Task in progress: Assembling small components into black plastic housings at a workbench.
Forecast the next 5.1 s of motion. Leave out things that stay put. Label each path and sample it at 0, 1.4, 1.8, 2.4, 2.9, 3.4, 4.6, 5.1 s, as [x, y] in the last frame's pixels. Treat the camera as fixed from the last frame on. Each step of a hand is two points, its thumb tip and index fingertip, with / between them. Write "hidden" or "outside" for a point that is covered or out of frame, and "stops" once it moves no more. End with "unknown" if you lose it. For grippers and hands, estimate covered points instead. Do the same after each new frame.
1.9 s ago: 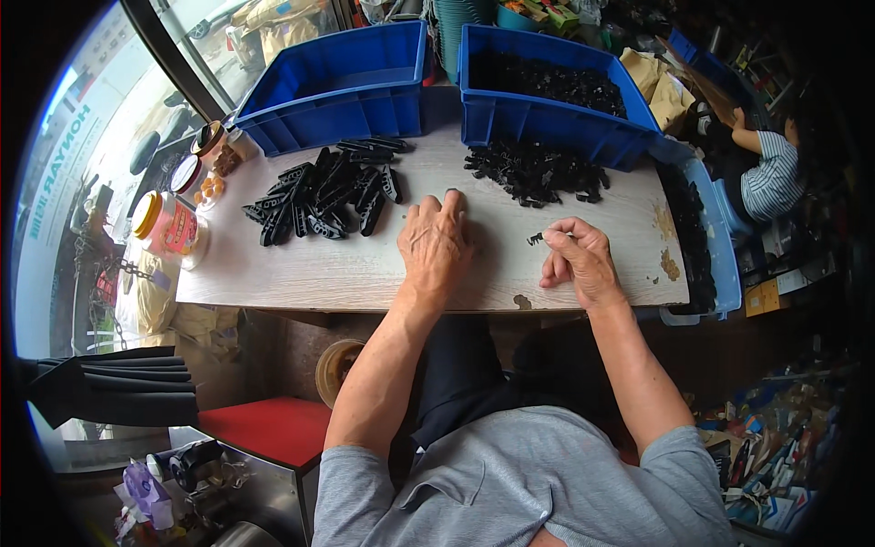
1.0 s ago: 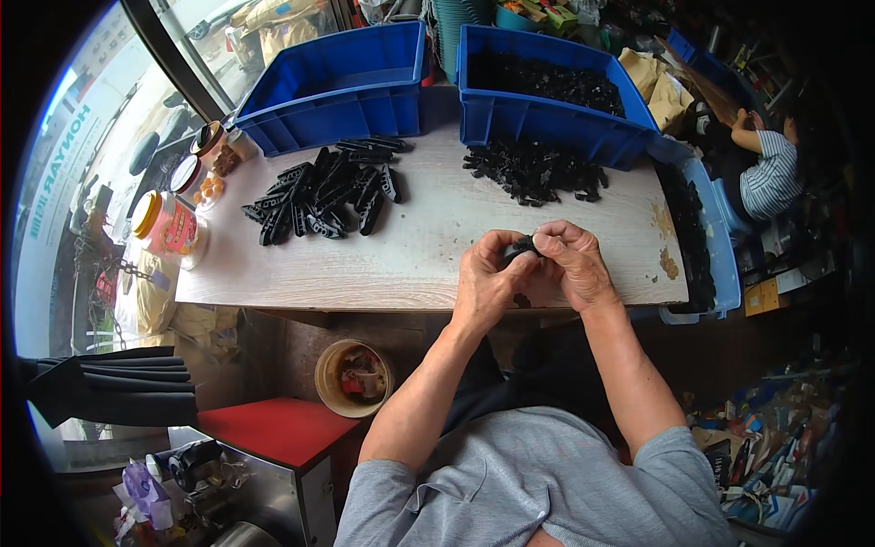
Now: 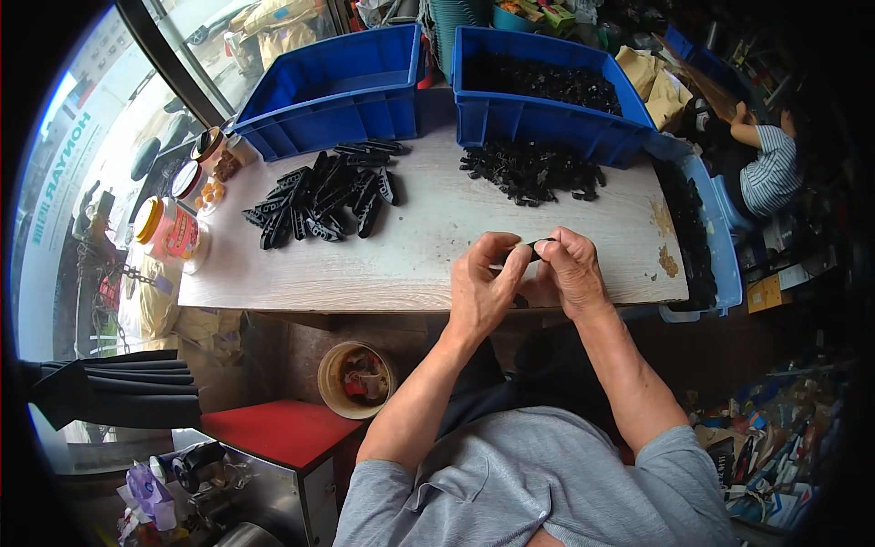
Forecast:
black plastic housing: [387, 186] [387, 186] [387, 186] [387, 186] [387, 186] [474, 220] [509, 253] [527, 256]
small black component with spring: hidden [583, 200] [585, 204] [540, 241] [532, 243] [534, 231] hidden hidden
left hand: [517, 247]/[510, 241] [522, 274]/[522, 266] [534, 259]/[535, 256] [533, 232]/[533, 237] [513, 236]/[507, 231] [474, 229]/[466, 218] [504, 242]/[508, 246] [498, 245]/[488, 237]
right hand: [542, 240]/[552, 260] [585, 206]/[585, 202] [584, 211]/[589, 208] [541, 249]/[540, 239] [539, 247]/[542, 242] [547, 233]/[545, 234] [522, 239]/[529, 256] [545, 237]/[551, 257]

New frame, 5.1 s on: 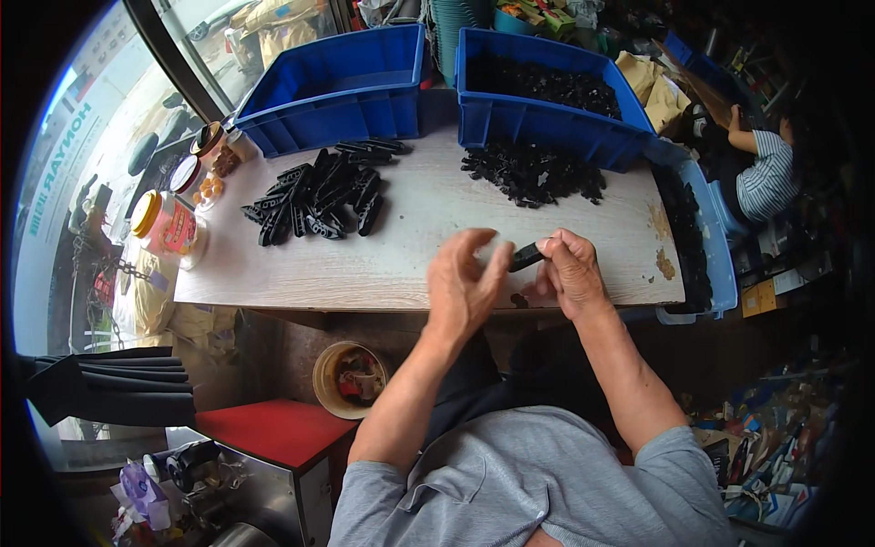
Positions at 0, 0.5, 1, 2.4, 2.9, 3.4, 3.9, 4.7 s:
black plastic housing: [528, 256] [667, 189] hidden hidden hidden hidden hidden hidden
black plastic housing: [369, 215] [410, 203] [449, 229] [448, 234] [448, 234] [452, 232] [456, 236] [483, 257]
small black component with spring: hidden hidden [591, 197] [544, 249] [532, 247] [530, 251] [534, 247] [535, 244]
left hand: [498, 245]/[488, 237] [403, 237]/[409, 206] [435, 255]/[451, 229] [536, 238]/[536, 246] [521, 242]/[522, 247] [460, 245]/[445, 225] [454, 247]/[445, 231] [480, 262]/[472, 243]
right hand: [545, 238]/[550, 258] [651, 197]/[647, 206] [593, 199]/[596, 198] [542, 253]/[547, 251] [535, 258]/[538, 246] [541, 251]/[543, 250] [549, 245]/[548, 248] [548, 242]/[546, 245]

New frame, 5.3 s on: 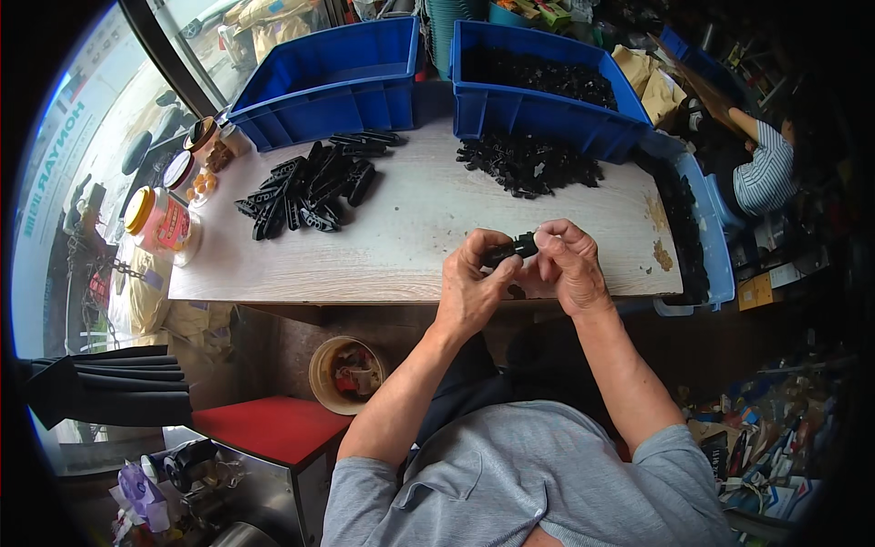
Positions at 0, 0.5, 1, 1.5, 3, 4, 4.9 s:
black plastic housing: [510, 250] [510, 252] [511, 250] [531, 256] [650, 184] hidden hidden
left hand: [516, 259]/[507, 246] [527, 252]/[520, 249] [503, 242]/[504, 247] [521, 246]/[521, 246] [381, 157]/[384, 132] [434, 185]/[438, 165] [536, 248]/[534, 236]
right hand: [542, 236]/[539, 238] [533, 242]/[532, 239] [522, 238]/[529, 258] [551, 238]/[552, 261] [647, 170]/[648, 177] [593, 192]/[595, 190] [593, 197]/[595, 200]

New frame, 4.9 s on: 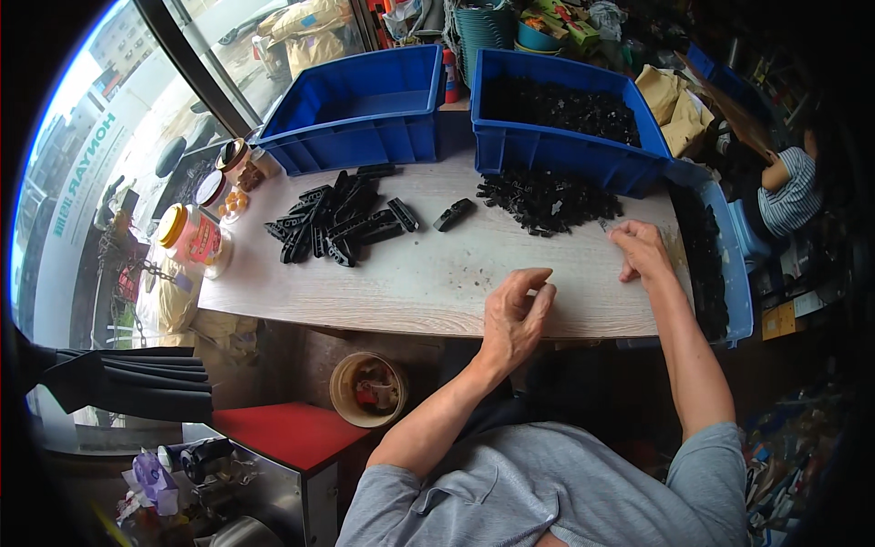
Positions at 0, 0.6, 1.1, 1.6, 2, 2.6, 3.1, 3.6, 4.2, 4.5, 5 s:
black plastic housing: [454, 215] [454, 215] [454, 215] [470, 218] [536, 272] [545, 274] [543, 277] [660, 215] hidden hidden hidden
small black component with spring: [603, 226] [561, 260] [549, 264] [556, 256] [551, 262] hidden hidden hidden hidden hidden hidden
small black component with spring: hidden hidden hidden hidden hidden hidden hidden hidden hidden [612, 207] [620, 226]
left hand: [549, 287]/[548, 275] [549, 261]/[553, 256] [522, 248]/[515, 238] [471, 233]/[464, 226] [543, 281]/[539, 268] [538, 267]/[538, 271] [535, 272]/[536, 273] [347, 228]/[342, 207] [438, 254]/[442, 237] [459, 264]/[453, 243] [486, 278]/[487, 270]
right hand: [611, 233]/[614, 236] [574, 256]/[568, 265] [560, 264]/[560, 262] [568, 256]/[566, 257] [557, 263]/[556, 260] [554, 260]/[551, 265] [550, 267]/[560, 286] [672, 216]/[662, 233] [627, 207]/[628, 211] [614, 205]/[618, 208] [625, 224]/[625, 227]

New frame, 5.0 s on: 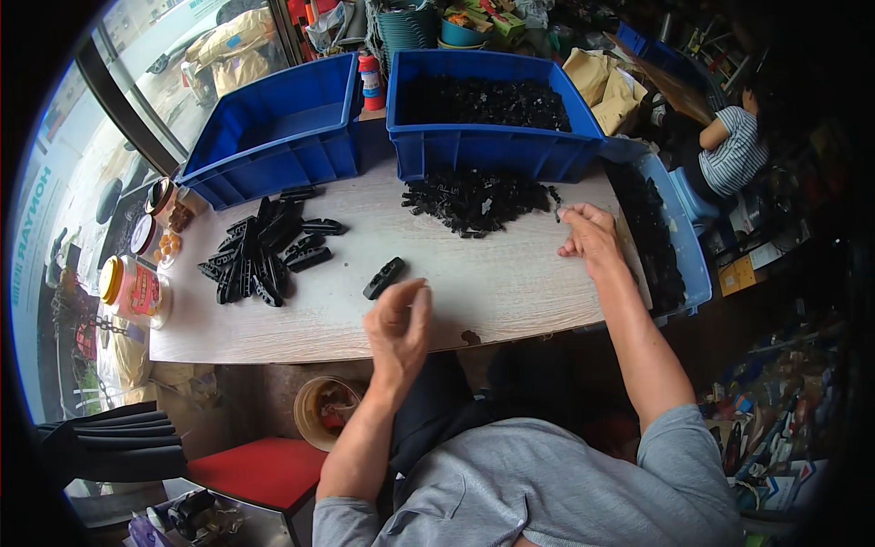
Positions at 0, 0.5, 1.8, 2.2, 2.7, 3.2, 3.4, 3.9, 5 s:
black plastic housing: [384, 278] [384, 278] [459, 289] [460, 290] [465, 286] [476, 288] [542, 241] hidden hidden
black plastic housing: [310, 258] [310, 258] [310, 258] [310, 258] [310, 258] [310, 258] [327, 258] [372, 256] [390, 269]
small black component with spring: [558, 213] [515, 259] [477, 276] hidden hidden hidden hidden hidden hidden
left hand: [421, 291]/[422, 281] [511, 254]/[510, 254] [469, 296]/[463, 283] [477, 292]/[472, 282] [455, 278]/[459, 282] [464, 292]/[458, 287] [350, 268]/[337, 248] [366, 277]/[376, 250] [477, 287]/[469, 261]
right hand: [563, 211]/[563, 213] [521, 260]/[519, 261] [487, 276]/[486, 270] [483, 280]/[483, 273] [478, 271]/[487, 279] [484, 274]/[498, 293] [561, 231]/[563, 258] [580, 200]/[583, 207] [509, 255]/[512, 264]

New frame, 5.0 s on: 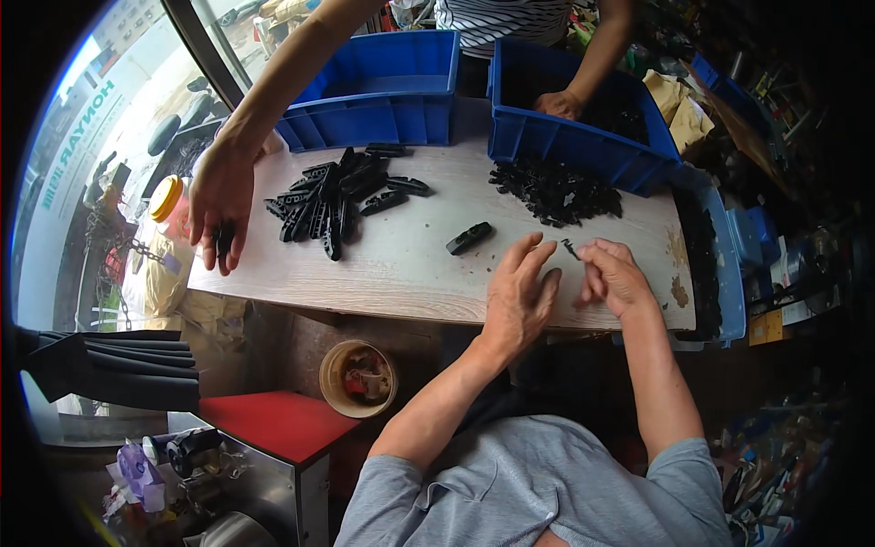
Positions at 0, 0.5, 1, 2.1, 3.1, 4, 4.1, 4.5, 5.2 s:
black plastic housing: [469, 238] [469, 238] [469, 238] [507, 258] [532, 266] [672, 225] hidden hidden hidden
black plastic housing: [383, 202] [383, 202] [383, 202] [383, 202] [383, 202] [407, 200] [433, 204] [473, 228] [459, 233]
small black component with spring: [570, 249] [550, 255] [547, 262] [548, 250] hidden hidden hidden hidden hidden
left hand: [551, 271]/[550, 244] [538, 253]/[540, 250] [536, 255]/[539, 259] [508, 265]/[501, 253] [524, 258]/[526, 262] [404, 213]/[400, 191] [428, 226]/[428, 200] [467, 257]/[472, 224] [431, 260]/[430, 250]
right hand: [583, 249]/[583, 258] [569, 246]/[561, 256] [551, 263]/[551, 257] [563, 249]/[560, 249] [546, 251]/[545, 262] [687, 228]/[677, 238] [677, 231]/[671, 241] [593, 211]/[593, 216] [571, 192]/[574, 198]

